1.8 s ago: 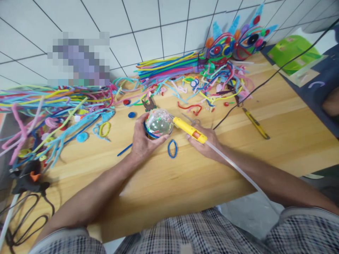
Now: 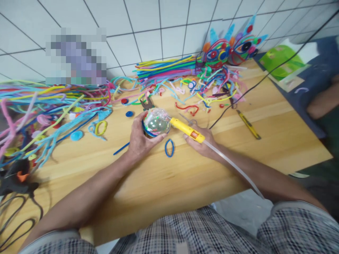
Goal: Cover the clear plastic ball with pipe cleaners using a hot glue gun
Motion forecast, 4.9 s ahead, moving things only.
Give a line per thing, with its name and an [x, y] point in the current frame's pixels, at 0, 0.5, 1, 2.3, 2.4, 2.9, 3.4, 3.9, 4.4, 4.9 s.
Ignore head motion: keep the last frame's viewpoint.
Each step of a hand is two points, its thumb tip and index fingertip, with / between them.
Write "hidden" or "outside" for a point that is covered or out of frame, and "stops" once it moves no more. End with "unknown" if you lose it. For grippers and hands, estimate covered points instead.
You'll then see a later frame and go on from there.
yellow hot glue gun: [188, 130] [283, 80] hidden [275, 101] stops
yellow and black utility knife: [248, 125] [248, 125] [248, 125] [209, 134] [193, 130] [176, 131] [178, 129] [175, 135] stops
right hand: [184, 134]/[186, 135] [267, 84]/[265, 89] unknown

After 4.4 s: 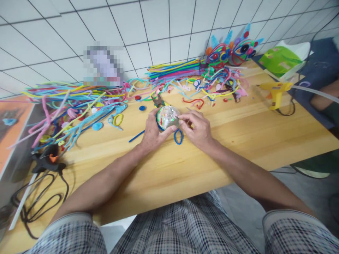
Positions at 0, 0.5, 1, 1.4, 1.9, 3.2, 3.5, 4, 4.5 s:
left hand: [175, 128]/[160, 109] [176, 129]/[160, 110] [176, 128]/[161, 108] [176, 127]/[163, 108] [177, 128]/[165, 109] [177, 131]/[168, 108] [177, 129]/[167, 108] [178, 129]/[167, 109] [177, 130]/[171, 108]

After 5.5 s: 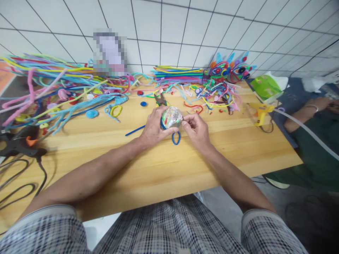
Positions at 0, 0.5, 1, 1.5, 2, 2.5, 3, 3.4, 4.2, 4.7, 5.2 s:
yellow and black utility knife: [188, 122] [189, 125] [188, 123] [192, 118] [202, 123] [214, 128] stops
right hand: [182, 122]/[183, 122] [184, 123]/[184, 127] [181, 121]/[184, 123] [187, 118]/[188, 120] [192, 116]/[199, 121] [185, 122]/[183, 124] [188, 123]/[185, 124] [186, 120]/[185, 122] [185, 122]/[186, 123] [186, 119]/[185, 121] [184, 125]/[184, 125]

